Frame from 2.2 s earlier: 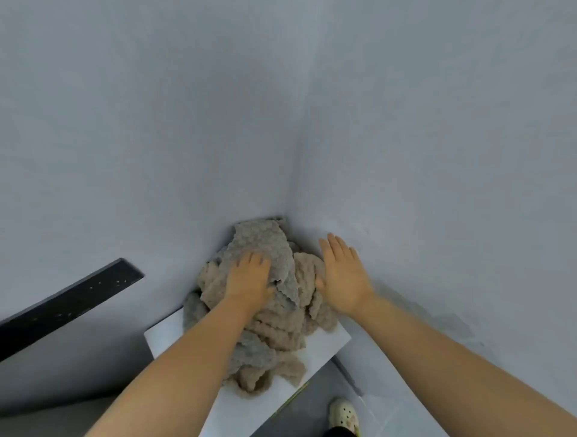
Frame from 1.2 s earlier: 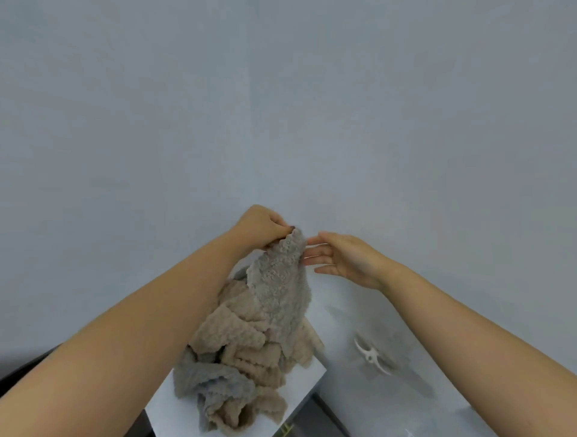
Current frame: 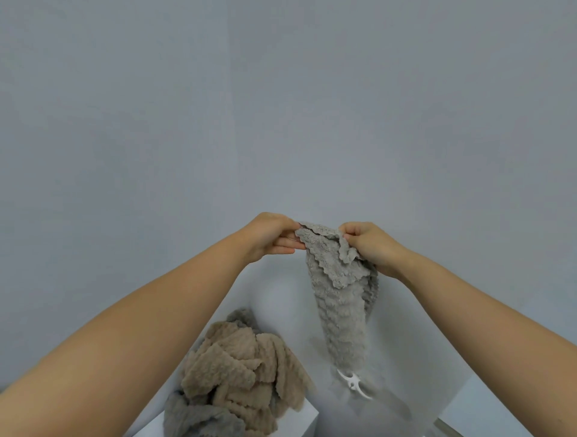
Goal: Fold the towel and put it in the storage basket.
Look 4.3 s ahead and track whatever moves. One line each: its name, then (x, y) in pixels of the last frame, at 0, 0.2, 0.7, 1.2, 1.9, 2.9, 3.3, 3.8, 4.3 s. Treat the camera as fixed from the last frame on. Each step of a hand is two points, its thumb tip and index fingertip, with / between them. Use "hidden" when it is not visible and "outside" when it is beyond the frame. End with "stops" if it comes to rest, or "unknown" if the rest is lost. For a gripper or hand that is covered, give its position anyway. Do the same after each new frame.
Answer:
small gray textured towel: (340, 288) (349, 292) (315, 273) (312, 290) (282, 285) (300, 304) (312, 280) (304, 299) (315, 285)
left hand: (298, 226)/(300, 230) (302, 225)/(300, 228) (288, 229)/(282, 233) (249, 250)/(234, 252) (243, 215)/(236, 229) (284, 211)/(283, 227) (277, 218)/(280, 227) (293, 221)/(301, 229) (306, 239)/(317, 225)
right hand: (343, 236)/(339, 247) (321, 229)/(331, 241) (345, 229)/(350, 237) (346, 225)/(363, 233) (349, 236)/(331, 235) (322, 237)/(353, 239) (339, 230)/(352, 237) (304, 233)/(310, 231) (309, 220)/(319, 223)

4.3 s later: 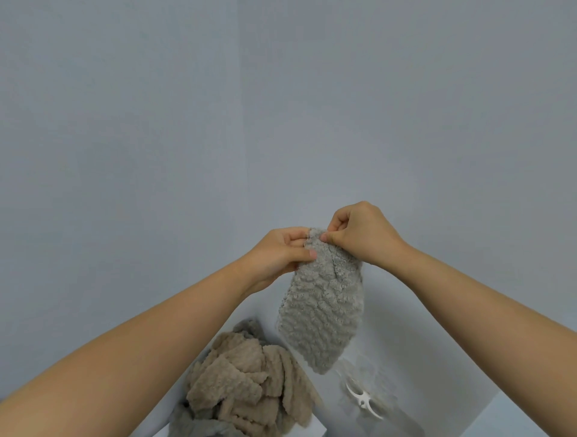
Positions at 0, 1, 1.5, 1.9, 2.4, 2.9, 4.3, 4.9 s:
small gray textured towel: (325, 302) (332, 277) (321, 279) (316, 299) (321, 281) (324, 276) (322, 290) (327, 285)
left hand: (316, 254)/(327, 240) (297, 235)/(302, 234) (302, 249)/(309, 250) (299, 258)/(304, 249) (291, 257)/(296, 246) (284, 244)/(299, 233) (304, 246)/(309, 243) (296, 253)/(300, 245)
right hand: (319, 235)/(329, 238) (352, 211)/(355, 217) (342, 238)/(336, 241) (345, 262)/(334, 257) (349, 255)/(345, 251) (356, 244)/(341, 231) (344, 254)/(343, 255) (350, 256)/(337, 243)

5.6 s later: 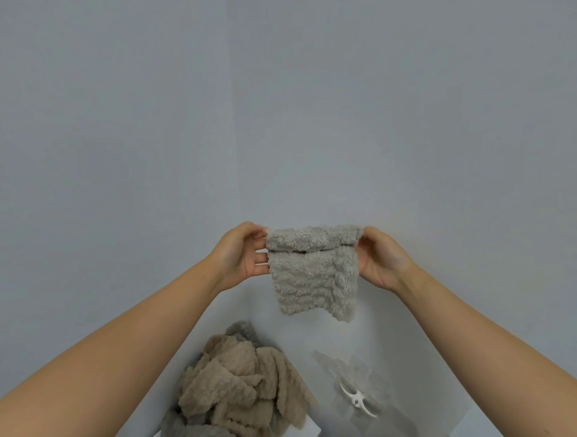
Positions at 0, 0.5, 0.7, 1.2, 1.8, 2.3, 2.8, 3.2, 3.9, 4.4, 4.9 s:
small gray textured towel: (314, 268) (312, 257) (313, 261) (310, 270) (315, 256) (314, 255) (316, 259) (318, 248) (321, 241) (447, 270) outside
left hand: (268, 228)/(277, 235) (300, 264)/(296, 251) (291, 260)/(299, 247) (293, 251)/(293, 239) (286, 257)/(294, 242) (268, 225)/(279, 241) (298, 277)/(299, 263) (300, 264)/(298, 247) (309, 262)/(303, 254) (431, 300)/(433, 277) outside
right hand: (344, 232)/(331, 232) (338, 246)/(331, 234) (339, 238)/(333, 232) (338, 242)/(324, 251) (343, 262)/(329, 250) (354, 222)/(328, 231) (343, 263)/(328, 234) (339, 244)/(330, 237) (327, 240)/(330, 224) (463, 248)/(485, 251) outside

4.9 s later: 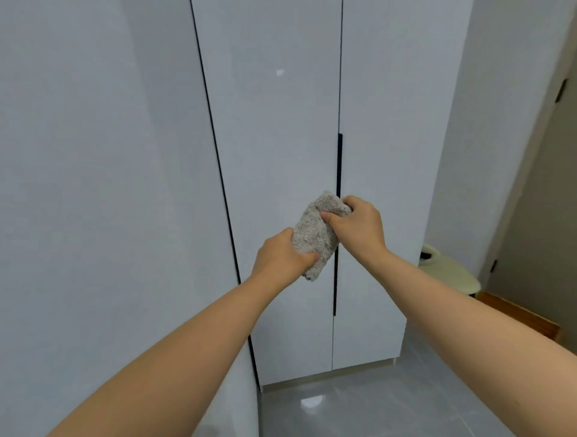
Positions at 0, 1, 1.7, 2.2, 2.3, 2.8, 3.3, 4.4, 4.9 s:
small gray textured towel: (318, 233) (488, 178) (543, 168) outside outside (538, 254) (508, 296) (495, 294) (495, 294)
orange wicker basket: (521, 315) (521, 315) (521, 315) (521, 315) (521, 315) (521, 315) (514, 322) (512, 329) (505, 330)
left hand: (318, 249)/(304, 241) (470, 204)/(465, 202) (537, 200)/(534, 202) (566, 221)/(558, 226) (566, 226)/(557, 231) (529, 274)/(524, 277) (486, 309)/(482, 307) (473, 304)/(461, 301) (471, 301)/(464, 299)
right hand: (321, 209)/(330, 212) (494, 192)/(493, 192) (558, 187)/(556, 192) outside/(572, 219) outside/(571, 224) (535, 273)/(532, 274) (503, 307)/(503, 308) (501, 307)/(501, 300) (522, 315)/(523, 305)

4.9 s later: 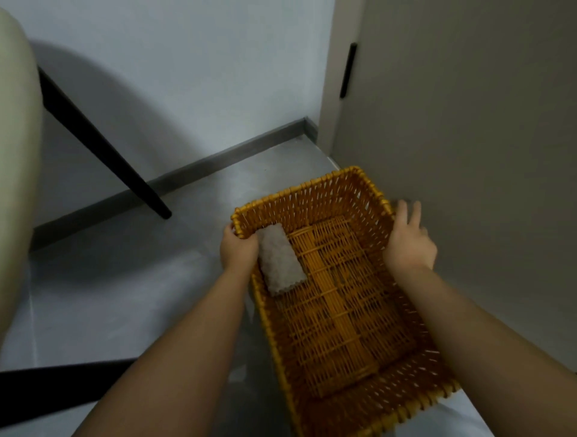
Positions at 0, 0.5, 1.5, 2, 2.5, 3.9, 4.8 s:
small gray textured towel: (279, 259) (291, 263) hidden hidden hidden hidden hidden
left hand: (257, 230)/(242, 221) (260, 261)/(260, 263) unknown
right hand: (395, 243)/(405, 206) (413, 246)/(411, 247) unknown

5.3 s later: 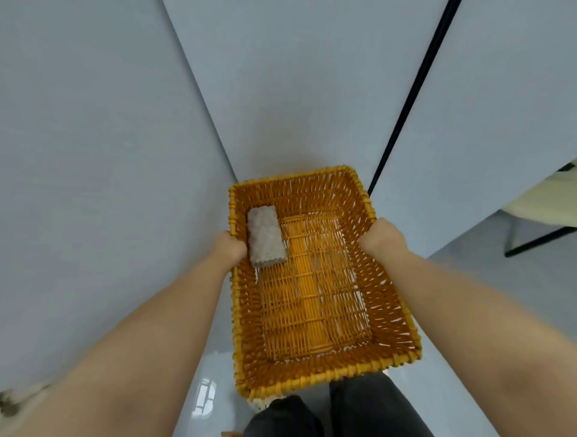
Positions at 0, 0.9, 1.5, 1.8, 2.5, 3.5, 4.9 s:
small gray textured towel: (266, 236) (277, 272) (283, 286) (281, 286) stops
orange wicker basket: (311, 282) (299, 297) (297, 319) (294, 323) (287, 321) (284, 343) (284, 343)
left hand: (240, 249)/(245, 250) (263, 281)/(262, 280) (272, 292)/(272, 291) (268, 292)/(266, 290) (266, 297)/(261, 288) (264, 307)/(266, 303) (132, 403)/(125, 376)
right hand: (368, 236)/(370, 237) (340, 284)/(347, 283) (330, 302)/(335, 299) (326, 301)/(332, 298) (322, 305)/(329, 296) (303, 300)/(304, 283) (189, 358)/(169, 349)

